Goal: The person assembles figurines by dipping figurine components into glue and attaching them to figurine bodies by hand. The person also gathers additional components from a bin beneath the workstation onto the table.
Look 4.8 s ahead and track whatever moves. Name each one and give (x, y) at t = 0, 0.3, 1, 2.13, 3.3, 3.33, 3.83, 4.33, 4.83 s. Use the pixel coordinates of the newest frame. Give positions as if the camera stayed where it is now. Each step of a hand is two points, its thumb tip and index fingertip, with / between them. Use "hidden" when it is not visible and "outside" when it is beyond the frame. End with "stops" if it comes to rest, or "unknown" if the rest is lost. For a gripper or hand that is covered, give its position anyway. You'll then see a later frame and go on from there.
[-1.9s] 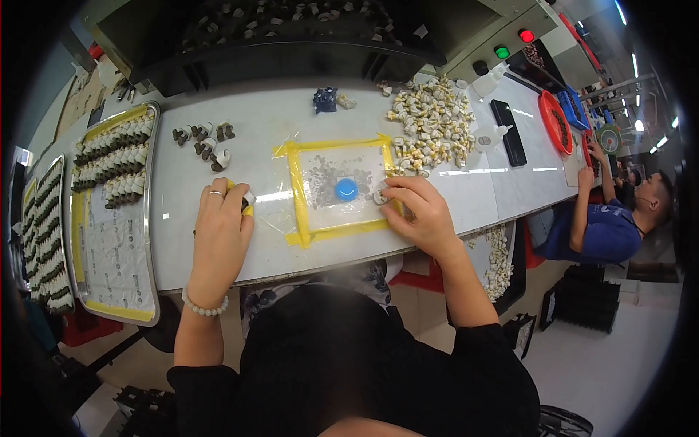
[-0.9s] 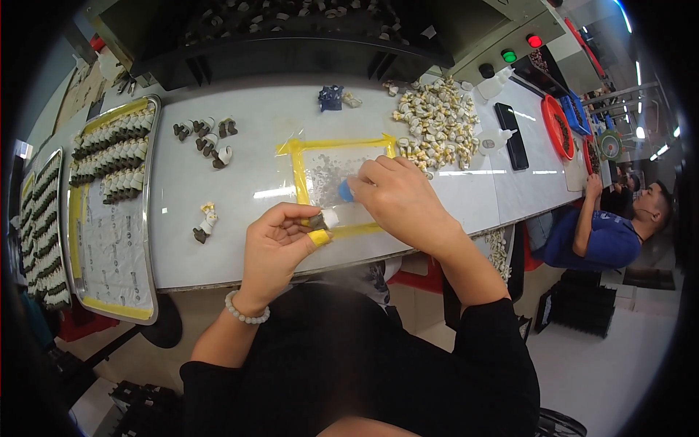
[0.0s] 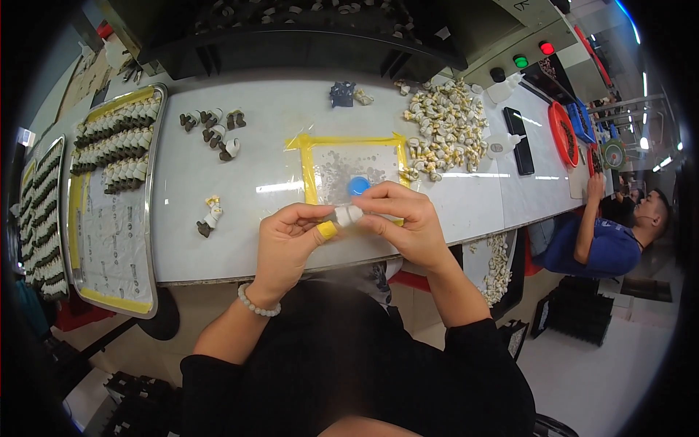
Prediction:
white and olive figurine body: (337, 217) (338, 223) (234, 229) stops
white and yellow figurine top: (355, 213) (354, 218) (239, 214) (242, 219) stops
white and olive figurine body: (229, 150) (229, 150) (229, 150) (335, 209) (342, 212) (340, 212) (342, 228) (249, 234) (250, 239)
white and yellow figurine top: hidden hidden (419, 179) (370, 185) (360, 205) (358, 207) (355, 223) (258, 219) (259, 221)
white and yellow figurine top: hidden hidden hidden hidden hidden hidden hidden (433, 173) (382, 192)
left hand: (329, 224)/(329, 209) (330, 230)/(332, 216) (222, 215)/(213, 191) (328, 221)/(328, 199) (329, 219)/(331, 200) (329, 218)/(332, 200) (334, 239)/(335, 222) (244, 246)/(237, 227) (219, 153)/(218, 131)
right hand: (361, 222)/(354, 199) (360, 228)/(351, 209) (407, 187)/(403, 169) (381, 194)/(373, 177) (369, 216)/(358, 191) (367, 216)/(357, 192) (371, 230)/(359, 209) (433, 184)/(437, 172) (394, 205)/(382, 186)

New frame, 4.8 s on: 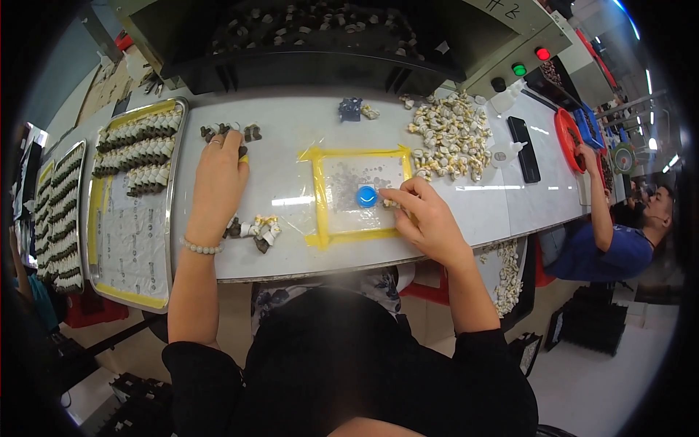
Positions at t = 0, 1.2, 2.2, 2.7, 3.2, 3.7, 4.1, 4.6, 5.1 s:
assembled white and olive figurine: (233, 227) (233, 227) (233, 227) (233, 227) (233, 227) (233, 227) (233, 227) (233, 227) (222, 213)
white and olive figurine body: (241, 150) (370, 231) (349, 226) (350, 224) (352, 224) (356, 222) (357, 230) (349, 237) (280, 259)
white and yellow figurine top: (390, 201) (387, 225) (404, 205) (376, 197) (373, 196) (378, 214) (370, 228) (364, 234) (295, 253)
left hand: (238, 162)/(237, 142) (364, 235)/(367, 218) (345, 234)/(344, 214) (346, 233)/(344, 213) (346, 233)/(345, 212) (346, 233)/(348, 213) (347, 236)/(352, 219) (294, 261)/(285, 225) (219, 240)/(227, 212)
right hand: (402, 213)/(390, 196) (388, 234)/(377, 208) (405, 215)/(409, 196) (383, 206)/(378, 189) (378, 205)/(373, 190) (381, 224)/(375, 203) (375, 235)/(369, 215) (367, 244)/(360, 227) (304, 255)/(293, 246)

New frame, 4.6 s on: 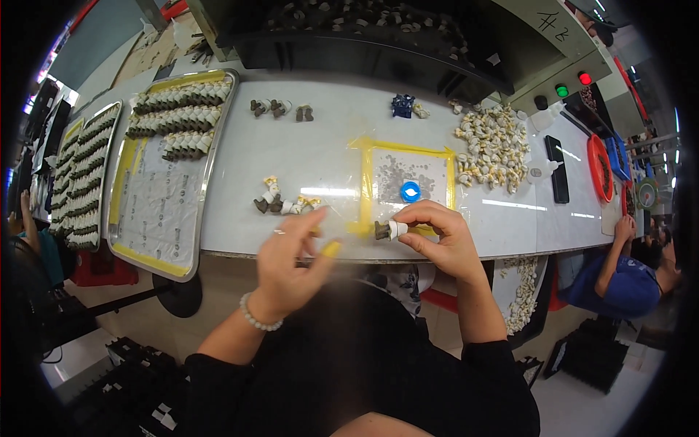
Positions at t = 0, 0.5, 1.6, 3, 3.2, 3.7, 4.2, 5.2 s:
assembled white and olive figurine: (268, 194) (261, 189) (284, 192) (283, 192) (284, 192) stops
white and olive figurine body: (386, 229) (314, 243) (311, 236) (304, 234) (303, 233) (299, 230) (308, 228) (306, 225)
white and yellow figurine top: (401, 228) (330, 239) (324, 231) (317, 231) (316, 230) (312, 227) (319, 223) (318, 219)
left hand: (328, 245)/(325, 209) (252, 217)/(265, 189) (265, 214)/(275, 190) (267, 215)/(274, 193) (274, 218)/(278, 193) (279, 222)/(281, 195) (281, 222)/(284, 192) (287, 224)/(282, 192)
right hand: (402, 239)/(398, 221) (339, 242)/(329, 231) (335, 238)/(322, 225) (329, 240)/(318, 226) (327, 240)/(317, 226) (320, 237)/(311, 221) (335, 228)/(325, 215) (335, 230)/(325, 218)

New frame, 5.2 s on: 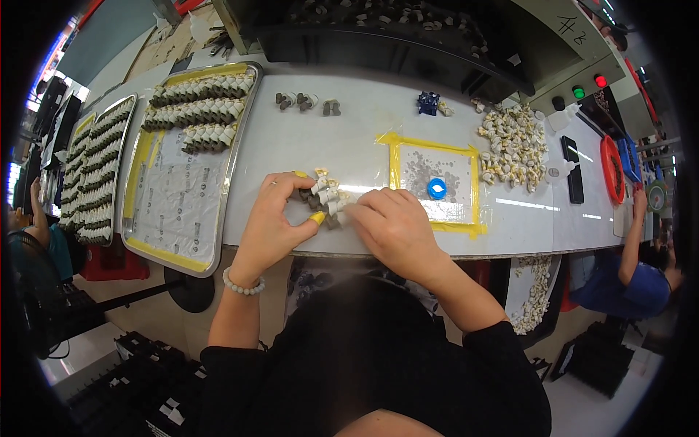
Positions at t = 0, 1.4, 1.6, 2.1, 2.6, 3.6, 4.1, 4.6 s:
assembled white and olive figurine: (317, 184) (154, 151) (163, 145) (162, 143) hidden hidden hidden hidden
white and olive figurine body: (318, 199) (159, 155) (168, 148) hidden hidden hidden hidden hidden
white and yellow figurine top: (331, 189) (164, 144) (173, 138) hidden hidden hidden hidden hidden
white and olive figurine body: (329, 209) (164, 155) (173, 149) hidden hidden hidden hidden hidden
white and yellow figurine top: (342, 199) (170, 144) (179, 138) hidden hidden hidden hidden hidden
white and olive figurine body: (334, 220) (170, 156) (179, 149) hidden hidden hidden hidden hidden
white and yellow figurine top: (346, 214) (176, 144) (185, 138) hidden hidden hidden hidden hidden
black plastic bin: (396, 49) (396, 49) (396, 49) (396, 49) (396, 49) (405, 44) (401, 41) (407, 35)
left hand: (314, 219)/(310, 186) (173, 155)/(155, 146) (181, 148)/(163, 141) (172, 144)/(160, 140) (330, 117)/(321, 92) (302, 72)/(307, 47) (305, 82)/(308, 60) (353, 42)/(329, 23)
right hand: (363, 225)/(354, 213) (374, 222)/(364, 204) (374, 223)/(364, 205) (367, 219)/(360, 205) (436, 228)/(433, 215) (486, 101)/(485, 89) (489, 104)/(486, 94) (452, 59)/(451, 38)

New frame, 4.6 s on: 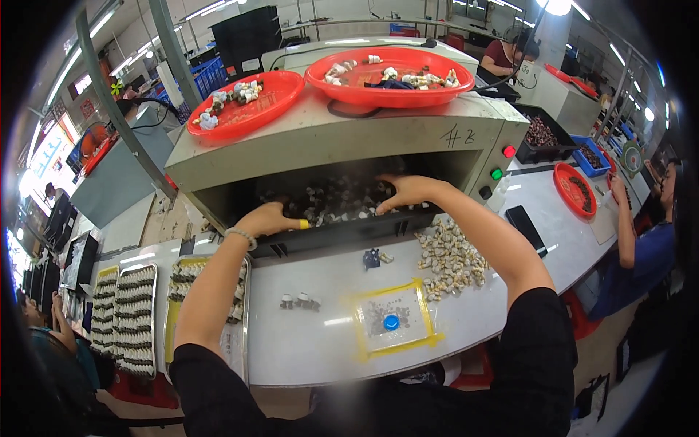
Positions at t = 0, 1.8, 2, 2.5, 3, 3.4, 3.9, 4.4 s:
handful of figurine bodies: (339, 202) (331, 203) (335, 201) (333, 197) (342, 200) (310, 273) (293, 293) (298, 296)
left hand: (302, 224)/(283, 205) (332, 217)/(329, 189) (330, 215)/(323, 190) (324, 208)/(321, 179) (332, 222)/(332, 183) (305, 297)/(298, 246) (291, 321)/(271, 271) (338, 267)/(346, 248)
right hand: (378, 208)/(377, 183) (325, 183)/(321, 188) (316, 182)/(312, 187) (313, 174)/(312, 177) (329, 174)/(331, 175) (297, 255)/(305, 234) (287, 294)/(288, 257) (366, 310)/(351, 299)

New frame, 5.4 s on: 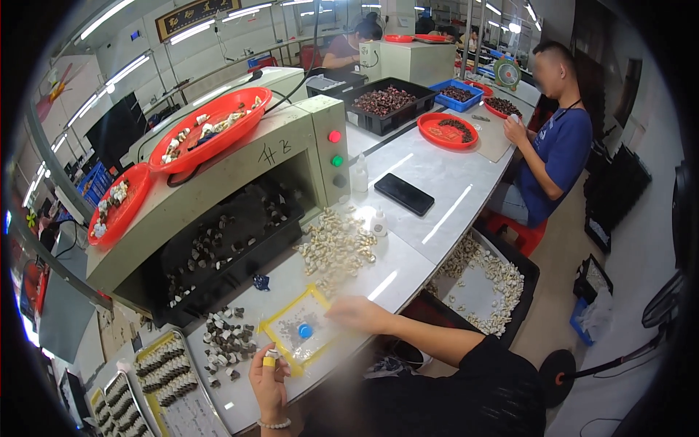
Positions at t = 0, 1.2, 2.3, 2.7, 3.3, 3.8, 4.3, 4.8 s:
white and olive figurine body: (272, 355) (298, 358) (293, 359) (305, 361) (305, 353) (308, 354) (314, 363) (268, 383)
white and yellow figurine top: hidden (352, 311) (316, 321) (310, 327) (310, 329) (311, 345) (316, 355) (269, 373)
left hand: (269, 355)/(272, 344) (304, 355)/(301, 347) (290, 363)/(292, 352) (304, 366)/(298, 354) (304, 360)/(298, 350) (306, 361)/(300, 351) (310, 372)/(306, 362) (270, 380)/(255, 370)
right hand: (333, 318)/(326, 315) (360, 313)/(346, 307) (324, 323)/(315, 316) (317, 329)/(310, 325) (316, 334)/(306, 326) (317, 349)/(307, 340) (326, 350)/(314, 344) (341, 293)/(333, 287)

